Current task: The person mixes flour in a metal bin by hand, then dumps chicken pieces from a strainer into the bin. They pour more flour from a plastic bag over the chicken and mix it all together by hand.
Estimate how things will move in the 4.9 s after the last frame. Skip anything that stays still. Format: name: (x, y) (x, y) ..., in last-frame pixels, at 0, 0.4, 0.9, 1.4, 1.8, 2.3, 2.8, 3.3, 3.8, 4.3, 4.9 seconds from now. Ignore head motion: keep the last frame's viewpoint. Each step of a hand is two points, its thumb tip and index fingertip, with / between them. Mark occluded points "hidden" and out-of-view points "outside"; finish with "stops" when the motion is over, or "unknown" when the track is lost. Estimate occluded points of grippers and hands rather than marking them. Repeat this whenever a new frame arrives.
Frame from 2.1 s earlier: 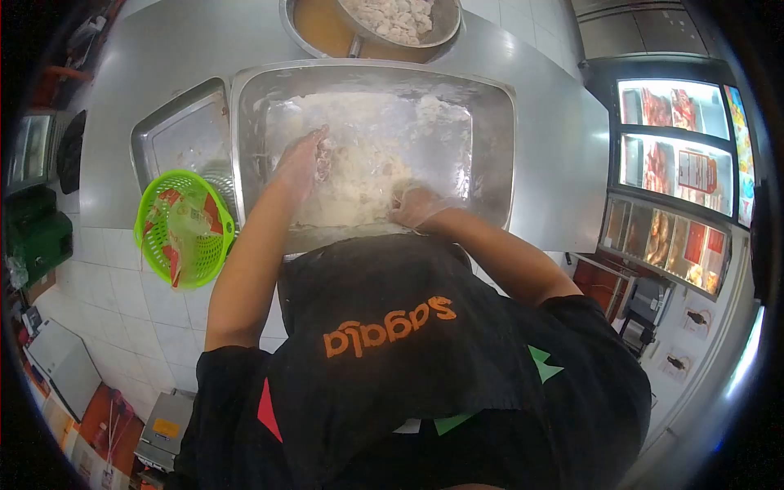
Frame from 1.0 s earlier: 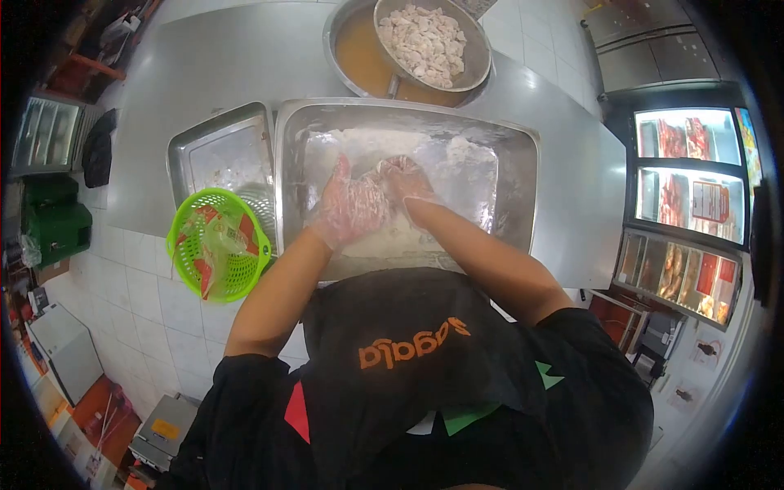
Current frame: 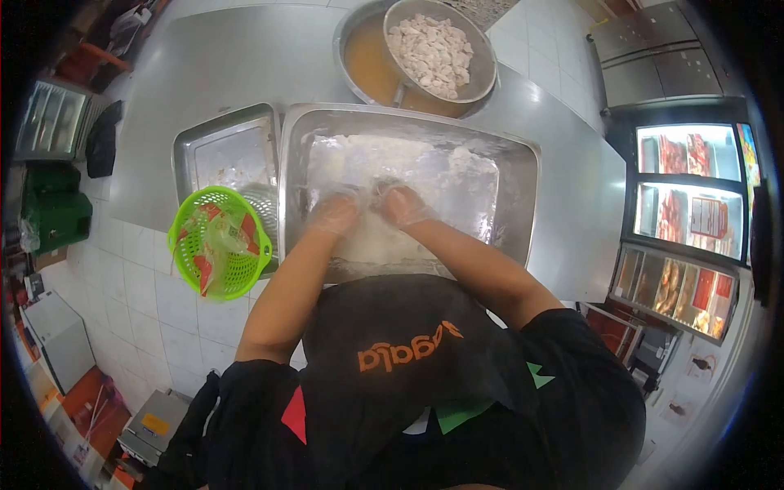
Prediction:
left hand: (354, 206)/(350, 202) (367, 214)/(363, 199) (374, 235)/(374, 227) (365, 254)/(362, 247) (361, 222)/(359, 216) (348, 253)/(345, 249) (348, 236)/(344, 232) (342, 186)/(342, 189) (344, 221)/(341, 222) (375, 219)/(369, 218) (339, 160)/(382, 176)
right hand: (373, 202)/(377, 195) (395, 195)/(396, 191) (463, 36)/(457, 40) (394, 246)/(394, 239) (409, 211)/(402, 201) (395, 214)/(395, 204) (385, 213)/(377, 207) (361, 174)/(354, 172) (412, 188)/(412, 184) (409, 210)/(406, 199) (405, 207)/(406, 200)

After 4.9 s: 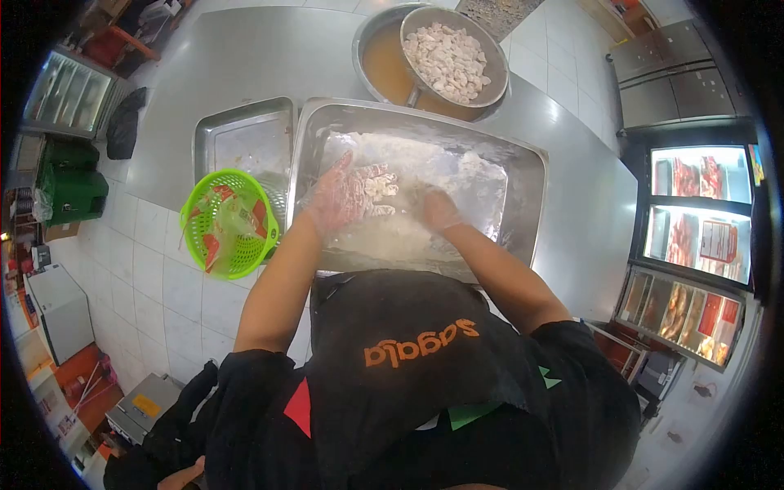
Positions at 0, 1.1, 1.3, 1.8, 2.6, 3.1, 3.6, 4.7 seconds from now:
round metal strainer: (453, 56) (453, 56) (453, 56) (453, 56) (453, 56) (453, 56) (453, 56) (441, 68)
metal whisk: (414, 96) (414, 96) (414, 96) (410, 95) (405, 89) (387, 81) (376, 53) (384, 27)
left hand: (349, 151)/(389, 170) (367, 198)/(379, 189) (361, 202)/(384, 184) (375, 201)/(377, 194) (376, 209)/(381, 197) (380, 215)/(380, 196) (379, 215)/(377, 201) (373, 220)/(376, 211)
right hand: (412, 206)/(413, 199) (467, 66)/(467, 57) (444, 69)/(443, 64) (385, 91)/(406, 100) (379, 94)/(389, 96) (350, 79)/(364, 83) (339, 61)/(351, 61) (481, 89)/(486, 91)

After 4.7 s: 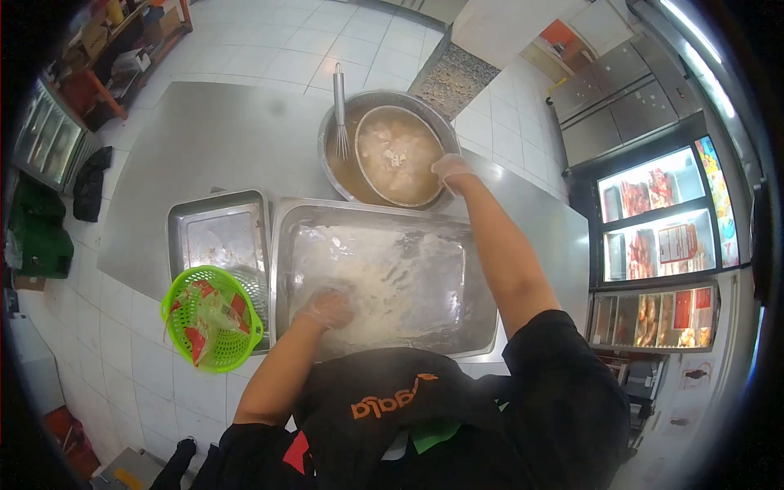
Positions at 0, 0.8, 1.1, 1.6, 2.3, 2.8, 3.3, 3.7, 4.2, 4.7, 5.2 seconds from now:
round metal strainer: (399, 156) (404, 150) (412, 156) (416, 153) (412, 152) (407, 152) (416, 123) (447, 87) (451, 97) (438, 100) (411, 146)
pile of chicken pieces: (397, 156) (401, 149) (406, 155) (412, 154) (407, 152) (403, 150) (410, 121) (445, 74) (447, 80) (421, 118) (402, 155)
left hand: (349, 311)/(350, 301) (369, 293)/(366, 276) (367, 295)/(364, 283) (362, 296)/(361, 280) (364, 169)/(358, 182) (359, 179)/(359, 183) (356, 153)/(352, 155) (386, 117)/(376, 107) (383, 132)/(376, 126) (376, 117)/(368, 105) (362, 156)/(360, 151)
right hand: (437, 174)/(442, 174) (393, 181)/(398, 180) (399, 191)/(403, 188) (412, 188)/(411, 196) (424, 207)/(426, 209) (445, 200)/(450, 180) (468, 148)/(476, 142) (483, 150)/(503, 144) (495, 156)/(497, 147) (483, 139)/(484, 133) (459, 171)/(460, 169)

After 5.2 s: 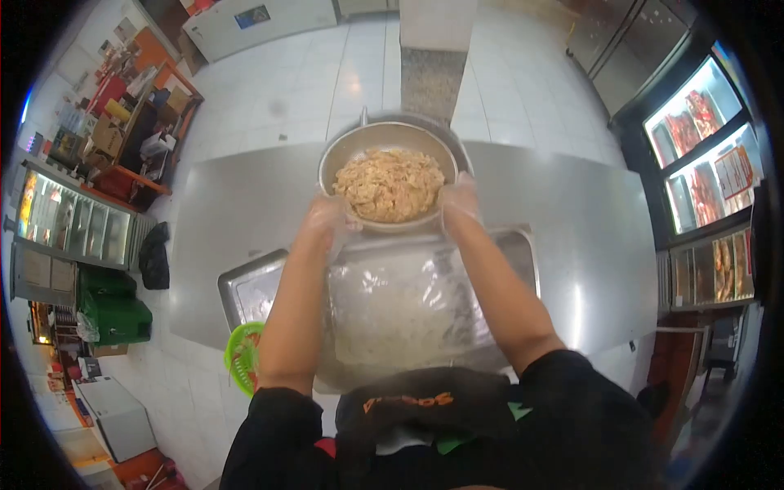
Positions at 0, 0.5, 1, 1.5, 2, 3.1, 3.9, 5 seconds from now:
round metal strainer: (388, 176) (393, 148) (390, 96) (387, 134) (393, 182) (388, 212) (377, 346) (404, 145)
pile of chicken pieces: (388, 185) (388, 114) (383, 75) (386, 142) (391, 193) (395, 202) (387, 359) (387, 359)
left hand: (345, 203)/(347, 195) (346, 185)/(325, 155) (331, 167)/(303, 135) (338, 173)/(312, 149) (362, 215)/(338, 184) (323, 341)/(326, 338) (287, 395)/(289, 391) outside
right hand: (449, 185)/(454, 180) (466, 167)/(469, 159) (472, 144)/(483, 131) (468, 154)/(476, 143) (455, 192)/(462, 184) (455, 233)/(460, 228) (445, 353)/(436, 369) (455, 169)/(456, 157)

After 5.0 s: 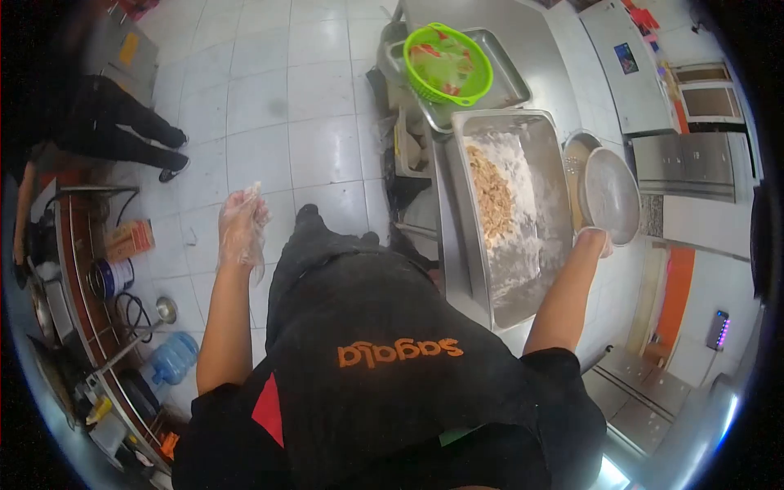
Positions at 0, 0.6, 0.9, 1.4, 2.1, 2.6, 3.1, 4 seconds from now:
round metal strainer: (610, 196) (591, 196) stops
clear plastic bag of flour: hidden hidden hidden hidden (426, 129) (281, 170) (450, 179) (572, 283)
left hand: (253, 190)/(251, 191) (193, 135)/(195, 136) (180, 125)/(183, 127) (209, 153)/(212, 159) (208, 137)/(206, 142) (246, 127)/(273, 141) (380, 140)/(418, 145) (591, 276)/(589, 270)
right hand: (604, 232)/(605, 233) (450, 140)/(450, 146) (379, 152)/(382, 156) (417, 140)/(424, 146) (423, 140)/(428, 143) (326, 159)/(333, 148) (506, 270)/(487, 228) (602, 294)/(611, 292)

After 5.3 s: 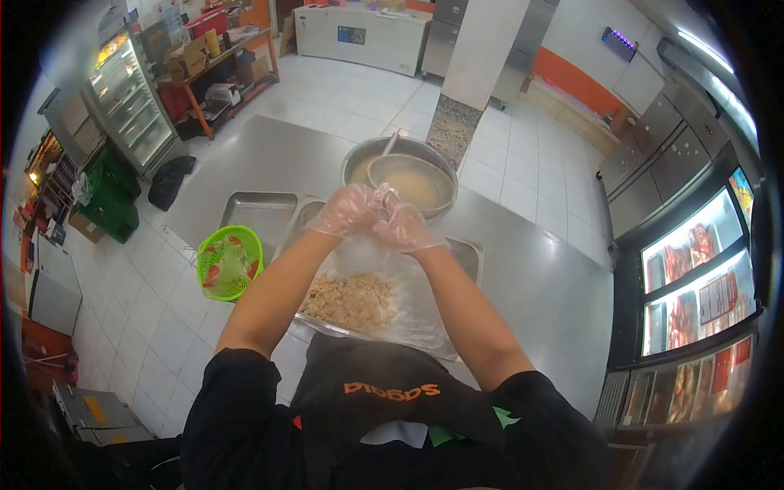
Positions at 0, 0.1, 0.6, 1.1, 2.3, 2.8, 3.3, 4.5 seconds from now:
clear plastic bag of flour: (365, 249) (365, 249) (364, 260) (366, 255) (359, 272) (342, 255) (311, 237) (392, 257)
left hand: (387, 194)/(378, 210) (386, 194)/(377, 210) (383, 208)/(377, 228) (383, 211)/(370, 220) (353, 274)/(370, 271) (335, 259)/(361, 257) (257, 249)/(266, 249) (347, 215)/(362, 210)
right hand: (376, 216)/(378, 196) (376, 221)/(380, 197) (365, 230)/(371, 219) (371, 217)/(374, 213) (342, 244)/(342, 224) (332, 253)/(334, 228) (304, 226)/(310, 209) (434, 296)/(455, 279)

